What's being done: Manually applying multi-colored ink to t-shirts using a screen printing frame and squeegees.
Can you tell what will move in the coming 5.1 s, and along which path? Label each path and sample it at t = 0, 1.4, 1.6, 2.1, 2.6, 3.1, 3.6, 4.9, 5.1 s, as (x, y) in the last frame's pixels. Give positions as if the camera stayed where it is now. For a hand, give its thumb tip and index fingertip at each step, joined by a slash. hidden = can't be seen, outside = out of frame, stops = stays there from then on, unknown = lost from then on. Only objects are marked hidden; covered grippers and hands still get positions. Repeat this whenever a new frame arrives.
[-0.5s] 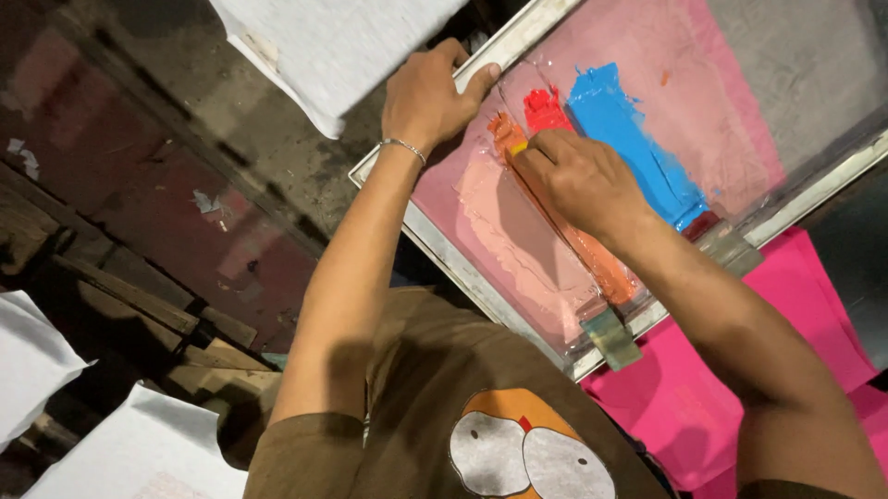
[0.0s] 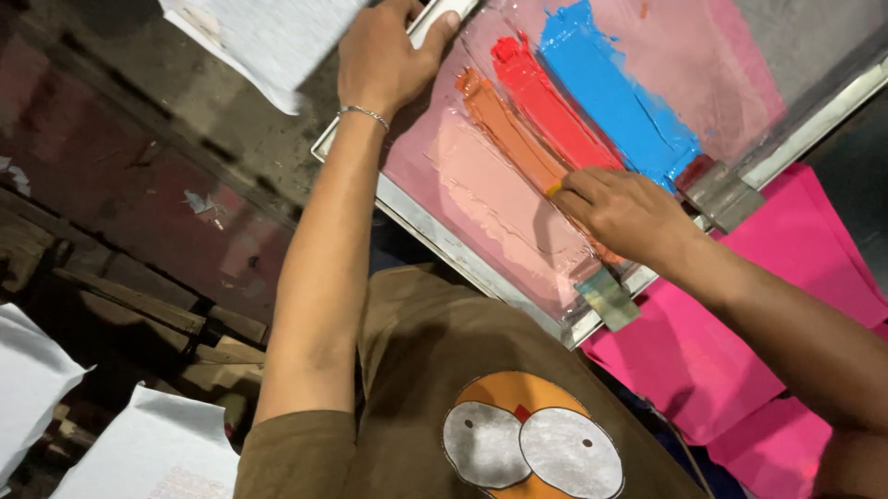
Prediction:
small yellow squeegee: (556, 190) (588, 224) (522, 143) (562, 192) (516, 138) (588, 212) (647, 261) (633, 263) (633, 263)
narrow beige squeegee: hidden hidden hidden hidden hidden hidden (744, 253) (666, 180) (623, 109)
left hand: (455, 16)/(424, 38) (455, 16)/(424, 28) (453, 14)/(421, 25) (453, 16)/(423, 32) (450, 15)/(418, 27) (459, 12)/(425, 31) (504, 4)/(473, 14) (473, 8)/(443, 17) (470, 7)/(438, 23)
right hand: (582, 201)/(561, 196) (617, 216)/(593, 214) (535, 137)/(532, 137) (590, 197)/(566, 199) (537, 132)/(521, 137) (633, 215)/(595, 219) (680, 275)/(693, 268) (659, 175)/(669, 175) (612, 109)/(621, 95)

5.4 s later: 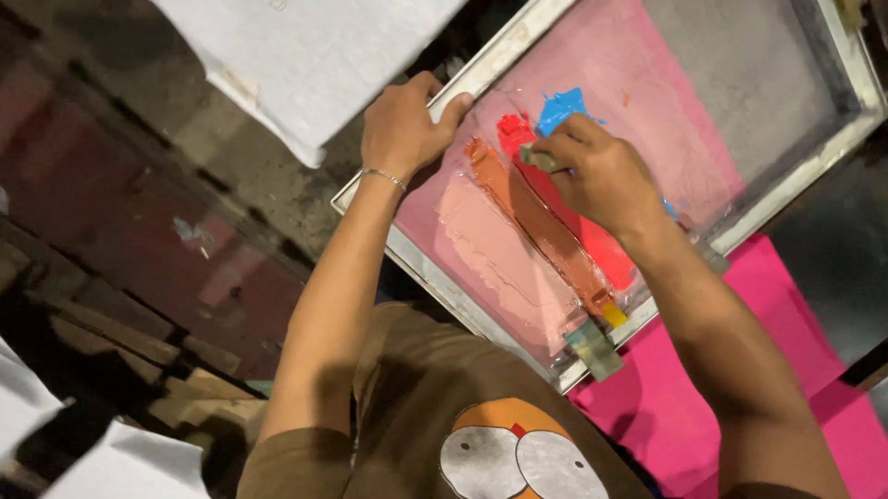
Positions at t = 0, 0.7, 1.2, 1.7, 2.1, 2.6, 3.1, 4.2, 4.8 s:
narrow beige squeegee: (544, 159) (566, 207) (613, 249) (687, 242) (691, 298) (675, 296) stops
wide gray squeegee with red blade: (710, 256) (710, 256) (710, 256) (710, 256) (710, 256) (699, 250) (592, 125) (681, 227) (748, 232)
left hand: (468, 95)/(439, 95) (461, 93)/(430, 93) (464, 87)/(431, 95) (483, 75)/(452, 79) (495, 78)/(467, 84) (488, 79)/(459, 85) (479, 84)/(448, 90) (486, 78)/(456, 86) (490, 61)/(457, 67)
right hand: (543, 154)/(532, 151) (599, 205)/(563, 200) (646, 248)/(610, 245) (678, 257)/(683, 231) (681, 300)/(710, 300) (730, 252)/(755, 261) (631, 105)/(623, 115) (713, 229)/(706, 234) (741, 234)/(777, 237)

